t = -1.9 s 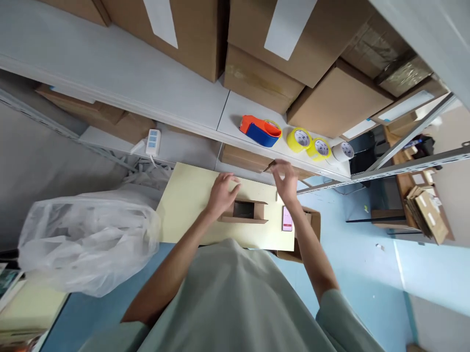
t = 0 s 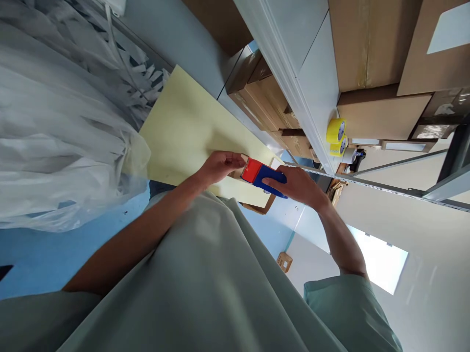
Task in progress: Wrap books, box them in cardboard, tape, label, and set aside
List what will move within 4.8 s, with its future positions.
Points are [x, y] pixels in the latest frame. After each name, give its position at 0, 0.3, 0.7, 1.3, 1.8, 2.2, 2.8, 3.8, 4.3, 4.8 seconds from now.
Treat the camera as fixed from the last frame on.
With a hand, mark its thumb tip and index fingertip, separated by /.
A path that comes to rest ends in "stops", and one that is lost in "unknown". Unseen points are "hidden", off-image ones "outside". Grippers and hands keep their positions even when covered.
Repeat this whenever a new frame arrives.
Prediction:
small brown cardboard box: [238, 169] [240, 167] [241, 166] [242, 167] [242, 169] [243, 168] [246, 170] [247, 174] [241, 173] [234, 172]
orange and blue tape dispenser: [263, 176] [280, 182] [270, 179] [267, 177] [268, 179] [265, 180] [273, 181] [272, 181] [273, 183] [264, 182]
left hand: [250, 161]/[243, 165] [230, 158]/[225, 161] [234, 160]/[229, 159] [233, 161]/[229, 159] [237, 181]/[236, 163] [248, 186]/[245, 165] [249, 185]/[246, 159] [246, 173]/[251, 170] [242, 177]/[249, 169] [245, 182]/[252, 166]
right hand: [262, 180]/[277, 184] [274, 180]/[294, 189] [263, 177]/[283, 186] [262, 174]/[280, 183] [264, 178]/[279, 185] [262, 178]/[277, 185] [268, 178]/[282, 185] [270, 179]/[283, 184] [270, 181]/[277, 186] [265, 181]/[265, 179]

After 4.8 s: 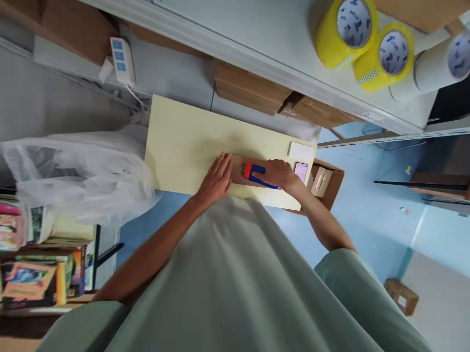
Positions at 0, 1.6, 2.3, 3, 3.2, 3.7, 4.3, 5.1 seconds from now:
small brown cardboard box: [241, 170] [246, 171] [251, 171] [243, 164] [230, 153] [224, 161] [225, 165] [220, 160]
orange and blue tape dispenser: [260, 175] [286, 185] [282, 167] [278, 167] [267, 171] [267, 190] [269, 195] [261, 184]
left hand: [233, 180]/[237, 159] [238, 187]/[239, 160] [245, 186]/[241, 161] [226, 158]/[223, 160] [210, 158]/[207, 152] [208, 175]/[194, 157] [253, 169]/[250, 151] [250, 163]/[251, 146]
right hand: [255, 174]/[264, 171] [279, 187]/[280, 188] [281, 167]/[281, 176] [277, 166]/[275, 174] [270, 172]/[262, 175] [263, 194]/[272, 189] [264, 204]/[272, 193] [256, 191]/[263, 181]

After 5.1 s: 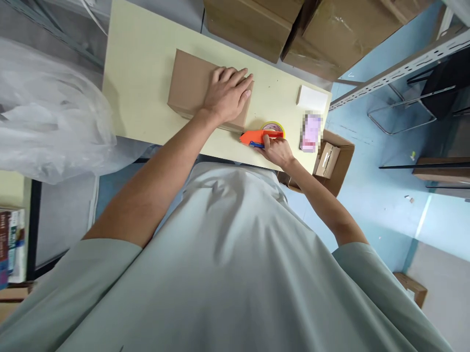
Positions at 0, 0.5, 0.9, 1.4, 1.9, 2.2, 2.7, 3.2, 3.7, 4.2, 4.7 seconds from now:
small brown cardboard box: [208, 91] [208, 89] [206, 93] [204, 91] [204, 93] [204, 91] [196, 84] [197, 81] [194, 79] [188, 71] [189, 73]
orange and blue tape dispenser: [263, 137] [263, 137] [257, 140] [247, 138] [269, 122] [255, 112] [221, 132] [261, 104] [247, 103] [229, 129] [251, 105]
left hand: [249, 95]/[249, 76] [251, 98]/[255, 79] [250, 100]/[254, 92] [240, 117]/[244, 118] [234, 118]/[241, 118] [235, 123]/[241, 126] [222, 78]/[219, 66] [223, 86]/[223, 75] [227, 85]/[221, 88] [221, 103]/[220, 109] [222, 108]/[222, 114]
right hand: [257, 144]/[265, 136] [256, 147]/[264, 138] [250, 148]/[258, 139] [244, 142]/[247, 141] [264, 125]/[270, 120] [254, 118]/[256, 109] [227, 134]/[221, 132] [256, 104]/[260, 108] [248, 107]/[247, 105] [233, 132]/[226, 132] [250, 107]/[251, 108]

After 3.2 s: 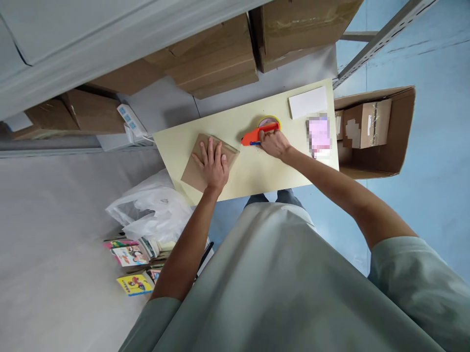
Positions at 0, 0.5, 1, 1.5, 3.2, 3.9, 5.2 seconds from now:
small brown cardboard box: [209, 164] [207, 165] [201, 163] [202, 163] [199, 165] [202, 169] [199, 177]
orange and blue tape dispenser: [261, 133] [249, 141] [245, 169] [252, 143] [253, 155] [256, 158] outside
left hand: [224, 155]/[221, 142] [226, 155]/[225, 151] [229, 168]/[231, 166] [232, 170]/[234, 169] [233, 169]/[238, 168] [231, 178]/[238, 176] [184, 142]/[179, 129]
right hand: [256, 142]/[262, 137] [249, 149]/[250, 142] [248, 175]/[244, 172] [251, 150]/[254, 144] [243, 167]/[246, 162] [244, 167]/[250, 164] [194, 139]/[215, 125]

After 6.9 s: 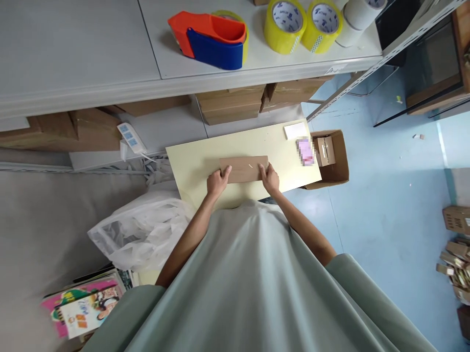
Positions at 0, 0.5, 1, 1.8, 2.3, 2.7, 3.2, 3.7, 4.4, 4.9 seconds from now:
small brown cardboard box: [244, 169] [252, 160] [254, 162] [251, 157] stops
white shipping label: [295, 131] [295, 131] [295, 131] [295, 131] [295, 131] [289, 131] [289, 131] [295, 128] [310, 122] [309, 127]
left hand: [231, 167]/[227, 178] [235, 178]/[234, 171] [246, 188]/[240, 177] [238, 167]/[241, 173] [286, 139]/[274, 130] [282, 142]/[284, 139] [285, 141]/[282, 135] [293, 130]/[292, 133] [296, 137]/[300, 127] [295, 139]/[299, 128]
right hand: [262, 163]/[261, 164] [275, 168]/[274, 162] unknown

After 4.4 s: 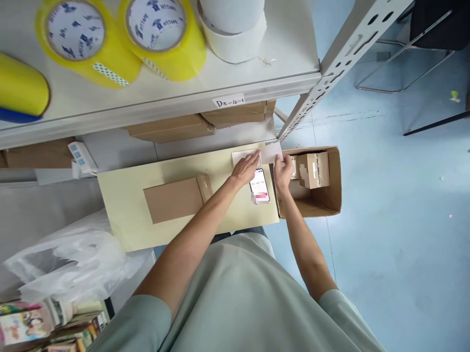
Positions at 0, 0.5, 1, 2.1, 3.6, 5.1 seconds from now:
white shipping label: [269, 153] [273, 156] [267, 156] [263, 181] [12, 290] [16, 282]
left hand: [250, 170]/[261, 155] [251, 171]/[262, 155] [254, 171]/[262, 156] [244, 196]/[250, 197] [9, 318]/[22, 316] outside/[12, 256]
right hand: [279, 154]/[277, 158] [289, 162]/[285, 169] unknown

